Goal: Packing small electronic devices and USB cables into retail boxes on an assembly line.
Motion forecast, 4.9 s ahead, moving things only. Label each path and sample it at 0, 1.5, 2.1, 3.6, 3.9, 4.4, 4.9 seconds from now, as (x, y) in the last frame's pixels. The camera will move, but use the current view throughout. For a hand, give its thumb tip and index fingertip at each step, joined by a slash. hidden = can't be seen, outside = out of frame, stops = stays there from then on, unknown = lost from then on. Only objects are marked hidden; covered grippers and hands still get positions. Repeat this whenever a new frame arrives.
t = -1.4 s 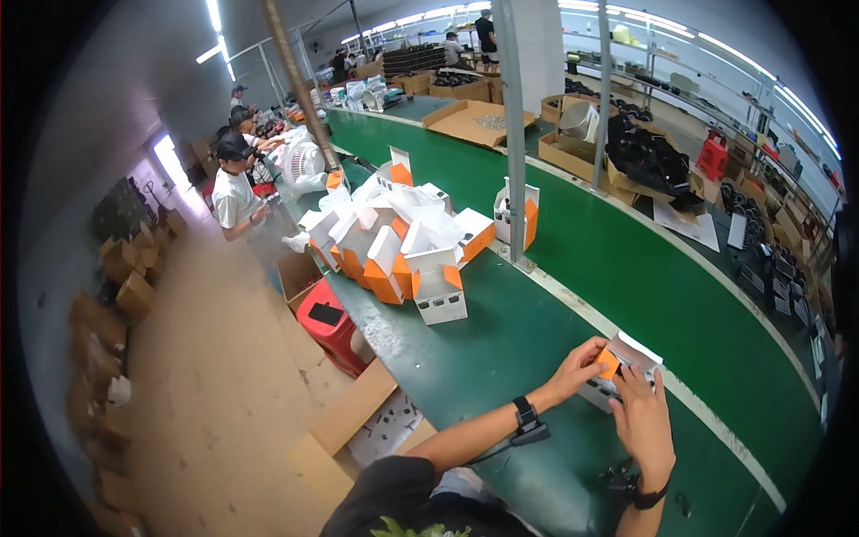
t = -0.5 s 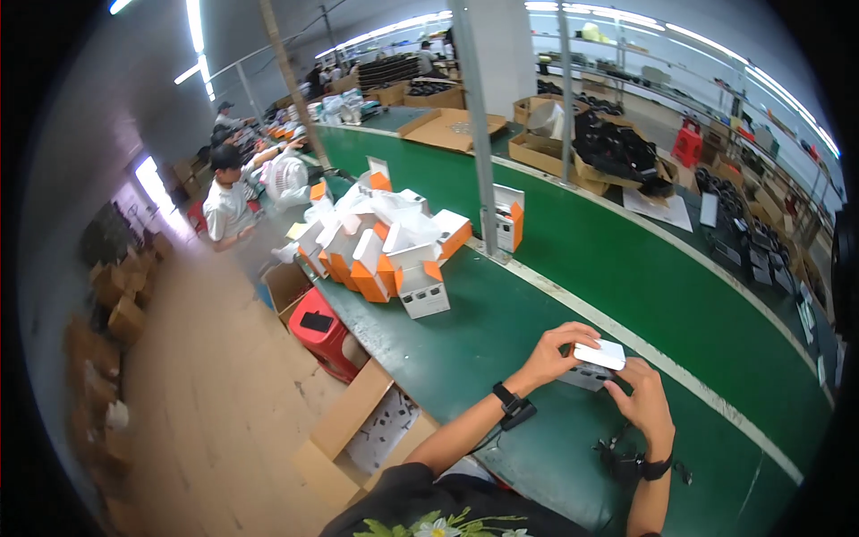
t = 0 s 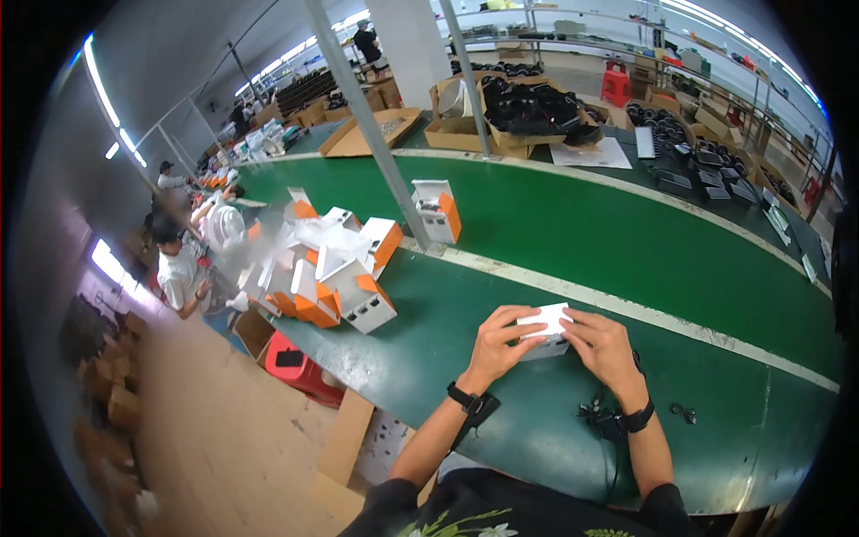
white and orange retail box: (544, 332) (529, 310) (529, 310) (715, 272) stops
white and orange retail box: (436, 213) (436, 213) (436, 213) (436, 213) (436, 213) (530, 238) (447, 381)
left hand: (543, 340)/(546, 323) (513, 312)/(528, 296) (514, 313)/(518, 301) (470, 272)/(471, 265) (491, 299)/(492, 284) (523, 257)/(507, 225) (452, 401)/(421, 368)
right hand: (572, 337)/(568, 322) (560, 331)/(543, 309) (561, 333)/(544, 313) (611, 336)/(609, 305) (544, 362)/(533, 323) (539, 380)/(527, 345) (516, 343)/(508, 306)

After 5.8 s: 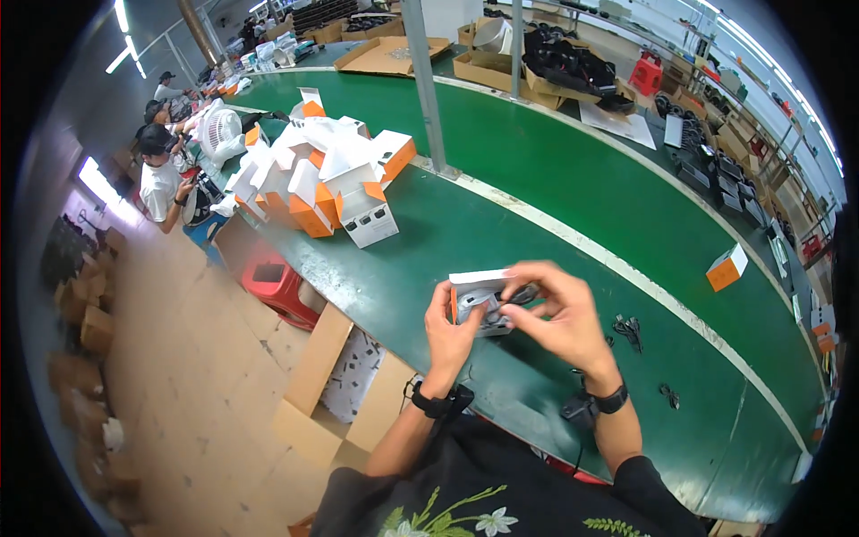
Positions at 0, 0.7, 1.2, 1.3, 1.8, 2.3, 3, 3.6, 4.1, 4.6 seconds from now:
white and orange retail box: (481, 303) (493, 302) (485, 300) (487, 297) (488, 318) (487, 320) (487, 315) (488, 309) (486, 307) (525, 279)
bundled black USB cable: (518, 297) (479, 302) hidden hidden hidden hidden hidden hidden hidden hidden
left hand: (486, 306)/(470, 285) (495, 312)/(479, 286) (483, 289)/(480, 279) (485, 289)/(483, 276) (479, 312)/(491, 295) (484, 339)/(488, 308) (477, 338)/(498, 316) (471, 327)/(499, 307) (471, 330)/(497, 308) (498, 278)/(517, 261)
right hand: (514, 307)/(513, 283) (498, 303)/(500, 298) (500, 307)/(502, 298) (505, 309)/(505, 289) (511, 352)/(509, 329) (515, 331)/(521, 310) (519, 324)/(510, 307) (519, 320)/(514, 308) (511, 337)/(511, 313) (535, 304)/(530, 257)

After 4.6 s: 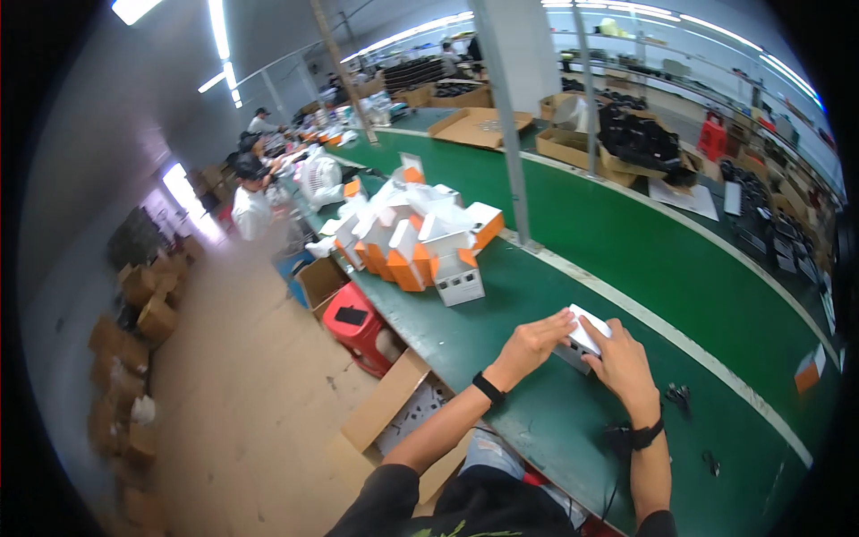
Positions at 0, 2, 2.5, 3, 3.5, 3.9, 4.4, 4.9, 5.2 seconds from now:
white and orange retail box: (584, 337) (736, 272) stops
left hand: (562, 338)/(579, 323) (596, 272)/(620, 278) (614, 276)/(633, 289) stops
right hand: (591, 363)/(590, 320) (609, 308)/(601, 310) (601, 314)/(599, 310) stops

